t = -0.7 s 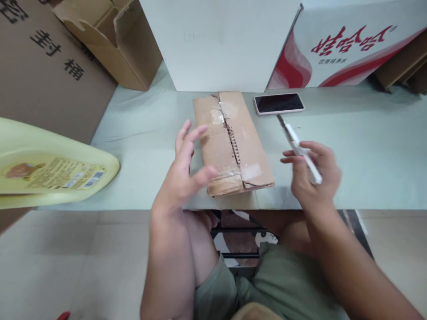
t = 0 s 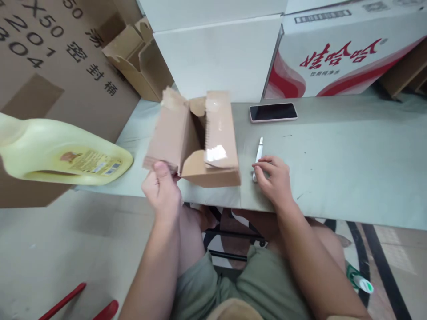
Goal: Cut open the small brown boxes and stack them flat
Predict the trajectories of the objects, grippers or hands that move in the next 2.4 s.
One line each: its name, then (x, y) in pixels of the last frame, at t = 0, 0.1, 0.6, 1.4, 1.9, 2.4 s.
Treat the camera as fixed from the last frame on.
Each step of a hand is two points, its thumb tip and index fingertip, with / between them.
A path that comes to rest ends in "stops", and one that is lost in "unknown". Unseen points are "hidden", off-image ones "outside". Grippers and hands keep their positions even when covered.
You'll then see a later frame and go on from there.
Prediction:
small brown cardboard box: (199, 140) (211, 136) (234, 159) (231, 157) (223, 188) (224, 184)
left hand: (157, 158)/(173, 169) (153, 162)/(168, 166) (191, 180)/(194, 182) (187, 193)/(188, 192) unknown
right hand: (256, 167)/(251, 169) (255, 170)/(253, 174) (269, 195)/(258, 159) (281, 163)/(276, 173) (285, 166)/(275, 169) (280, 165)/(271, 168)

